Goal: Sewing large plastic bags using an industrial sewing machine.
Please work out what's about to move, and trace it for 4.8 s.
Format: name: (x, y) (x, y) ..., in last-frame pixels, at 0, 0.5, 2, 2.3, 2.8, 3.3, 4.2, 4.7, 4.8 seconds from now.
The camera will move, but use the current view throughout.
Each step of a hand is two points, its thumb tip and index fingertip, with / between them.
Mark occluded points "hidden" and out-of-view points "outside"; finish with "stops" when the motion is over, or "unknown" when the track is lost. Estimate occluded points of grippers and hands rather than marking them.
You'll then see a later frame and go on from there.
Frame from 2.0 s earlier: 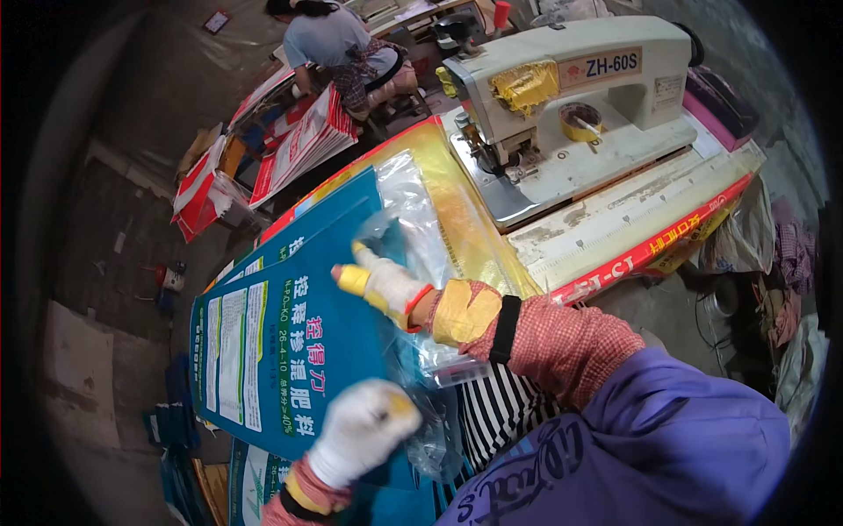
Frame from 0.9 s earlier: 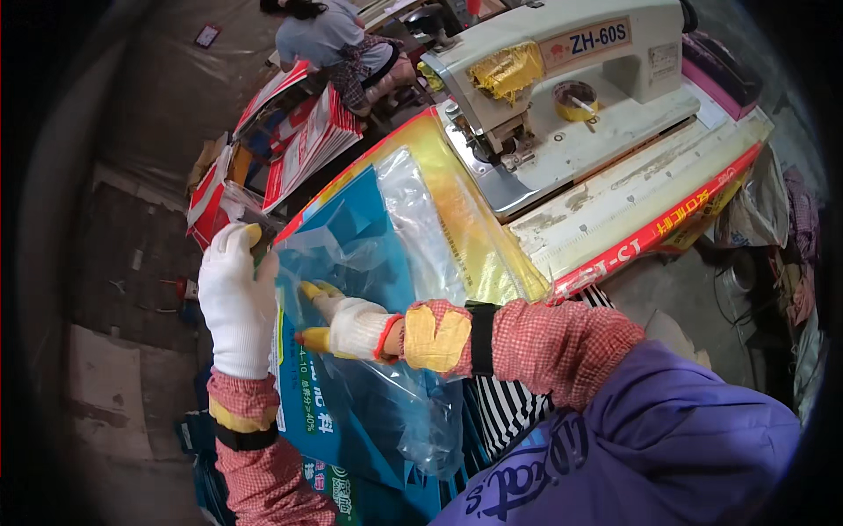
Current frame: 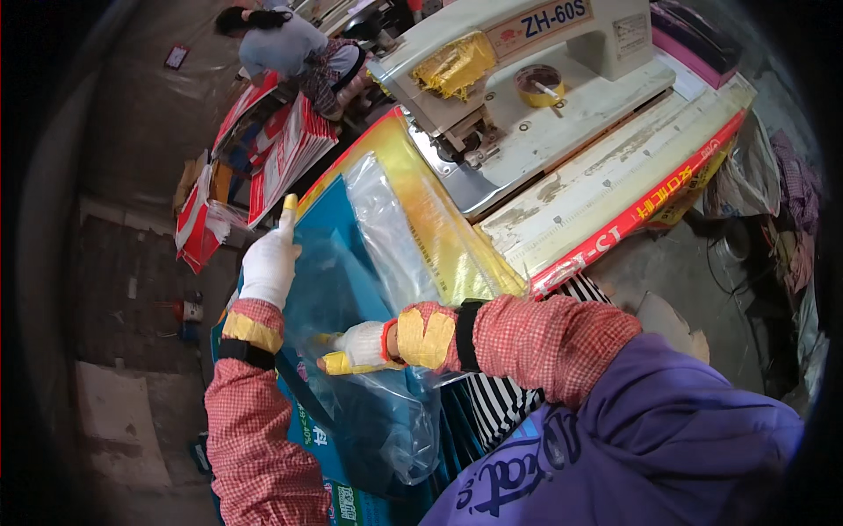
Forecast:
teal printed plastic bag with clear liner: (323, 375) (344, 350) (469, 306) (461, 313) (442, 310) (404, 242) (384, 257) (386, 261) (365, 237)
left hand: (291, 248)/(291, 213) (286, 89)/(285, 82) (406, 153)/(413, 140) (418, 148)/(422, 136) (431, 177)/(427, 177) (351, 98)/(358, 87) (470, 240)/(438, 231) (499, 184)/(479, 205) (423, 294)/(366, 283)
right hand: (323, 372)/(322, 342) (467, 405)/(461, 394) (565, 281)/(559, 272) (569, 284)/(562, 275) (580, 297)/(602, 321) (477, 201)/(478, 199) (473, 213)/(468, 211) (426, 172)/(426, 164) (428, 191)/(430, 183)

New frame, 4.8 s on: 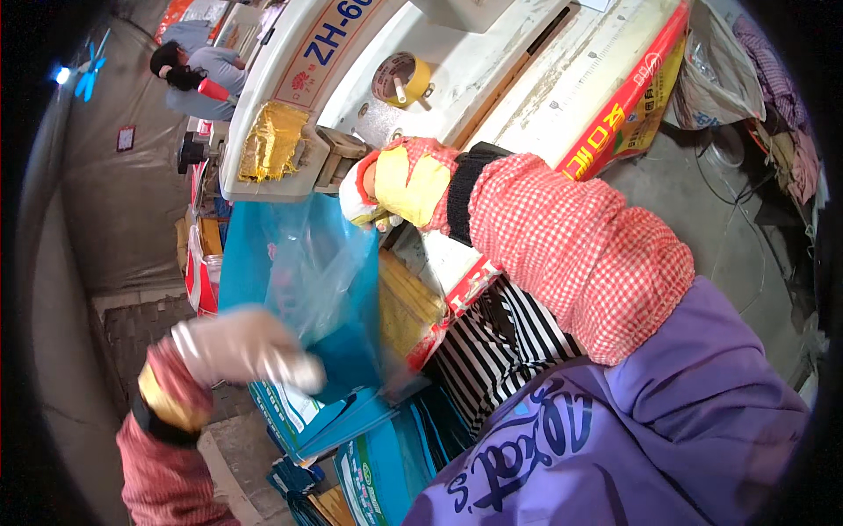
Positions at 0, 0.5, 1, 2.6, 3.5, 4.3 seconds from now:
teal printed plastic bag with clear liner: (300, 296) (293, 300) (260, 290) (284, 308) (288, 195) (298, 326)
left hand: (307, 380)/(273, 377) (438, 425)/(424, 423) (395, 404)/(383, 402) (435, 429)/(429, 423) (312, 356)/(292, 349) (285, 295)/(279, 273)
right hand: (340, 229)/(340, 221) (375, 268)/(384, 260) (370, 268)/(379, 260) (360, 241)/(365, 227) (363, 221)/(368, 240) (380, 224)/(367, 232)

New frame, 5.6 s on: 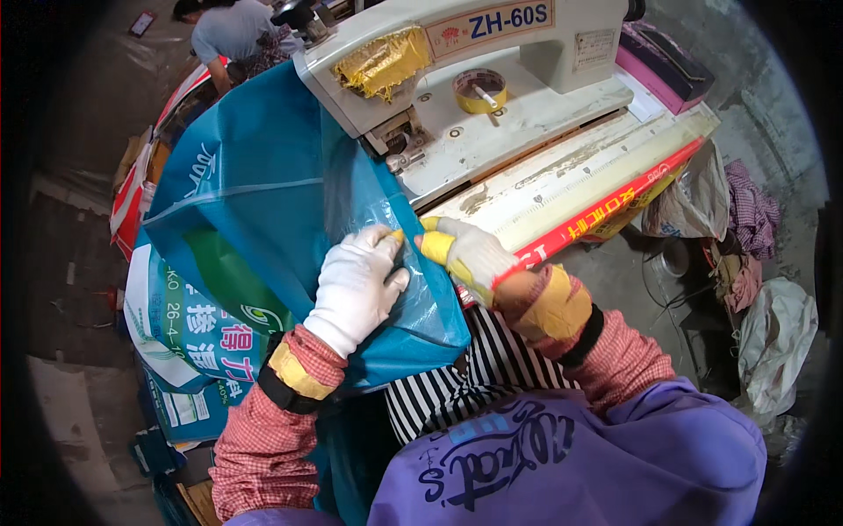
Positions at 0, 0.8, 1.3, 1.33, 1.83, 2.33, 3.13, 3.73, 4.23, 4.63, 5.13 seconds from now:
teal printed plastic bag with clear liner: (283, 230) (218, 199) (131, 218) (116, 218) (152, 327) (214, 345) (220, 416) (236, 436) (205, 484) (205, 491) outside
left hand: (403, 271)/(397, 242) (390, 243)/(390, 236) (266, 352)/(258, 345) (243, 342)/(234, 334) (262, 348)/(223, 317) (209, 385)/(212, 387) (320, 494)/(308, 485) (312, 519)/(302, 505) (358, 513)/(352, 505) (351, 504)/(362, 493) outside
right hand: (418, 243)/(424, 230) (408, 235)/(417, 234) (375, 238)/(351, 216) (369, 239)/(351, 223) (367, 164)/(380, 173) (412, 386)/(390, 374) (334, 269)/(318, 259) (394, 366)/(364, 352) (331, 414)/(306, 392) (364, 398)/(381, 398) (323, 370)/(302, 356)

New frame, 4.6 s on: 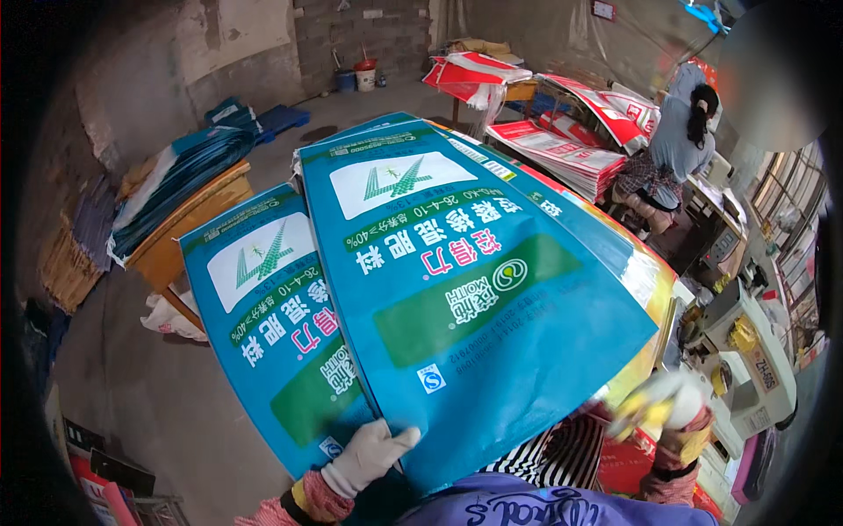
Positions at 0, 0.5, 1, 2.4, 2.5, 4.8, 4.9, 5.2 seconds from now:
teal printed plastic bag with clear liner: (454, 270) (405, 345) (379, 344) (515, 395) stops
teal printed plastic bag with clear liner: (547, 208) (547, 208) (547, 208) (520, 233) (513, 230) (493, 287) (496, 288) (482, 284)
left hand: (420, 432)/(421, 434) (324, 457)/(322, 467) (320, 467)/(306, 485) (577, 314)/(578, 292) (573, 305)/(572, 284) (649, 267)/(660, 262) (643, 275)/(652, 273) (610, 255)/(620, 256)
right hand: (636, 418)/(629, 427) (550, 364)/(550, 340) (504, 374)/(500, 375) (546, 439)/(535, 419) (555, 430)/(545, 409) (552, 268)/(570, 263) (547, 277)/(555, 266) (557, 283)/(534, 282)

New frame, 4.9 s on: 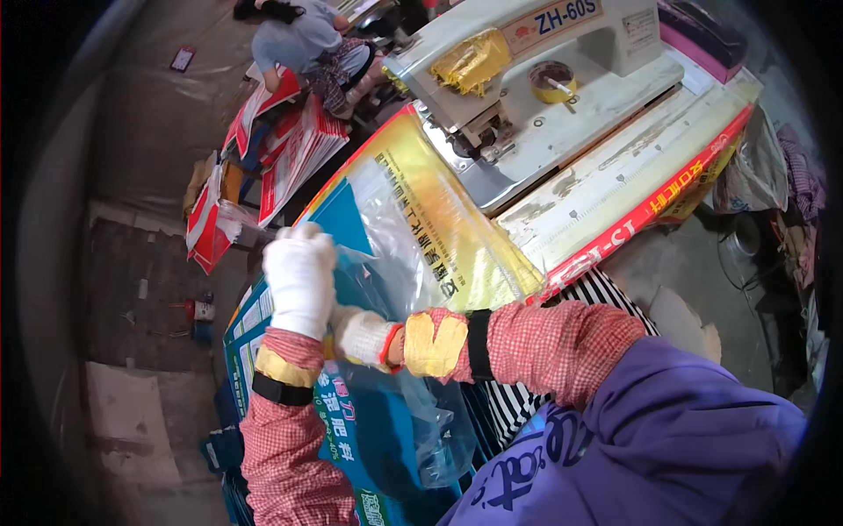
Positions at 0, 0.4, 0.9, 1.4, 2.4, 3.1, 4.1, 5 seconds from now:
teal printed plastic bag with clear liner: (342, 388) (338, 399) (332, 380) (361, 347) (330, 375) (469, 320) (398, 259) (390, 225)
left hand: (324, 263)/(322, 252) (305, 296)/(309, 279) (259, 237)/(254, 240) (264, 146)/(265, 144) (213, 163)/(216, 172) (419, 153)/(428, 136) (357, 106)/(354, 97) (477, 301)/(473, 276)
right hand: (330, 355)/(326, 331) (324, 373)/(338, 357) (389, 383)/(395, 379) unknown

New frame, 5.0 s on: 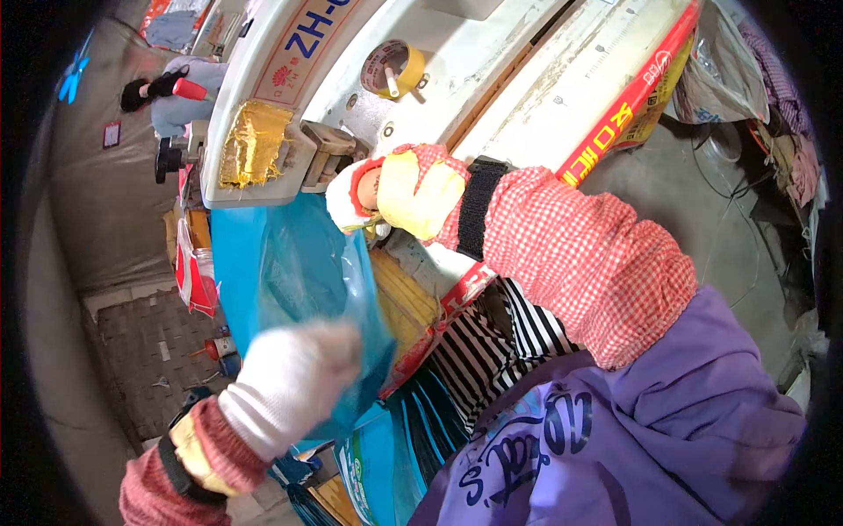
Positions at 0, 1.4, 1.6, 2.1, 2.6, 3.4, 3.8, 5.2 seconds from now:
teal printed plastic bag with clear liner: (296, 283) (286, 318) (285, 321) (288, 322) (306, 335) (295, 305) (267, 267) (247, 222)
left hand: (343, 386)/(335, 364) (227, 343)/(237, 329) (194, 380)/(225, 373) (334, 467)/(309, 458) (442, 450)/(435, 443) (341, 436)/(331, 432) (299, 389)/(278, 370) (312, 342)/(315, 320)
right hand: (362, 211)/(353, 211) (335, 227)/(333, 220) (332, 225)/(331, 217) (371, 240)/(370, 231) (352, 287)/(352, 272) (380, 255)/(378, 228) (422, 205)/(398, 201) (400, 208)/(398, 201)

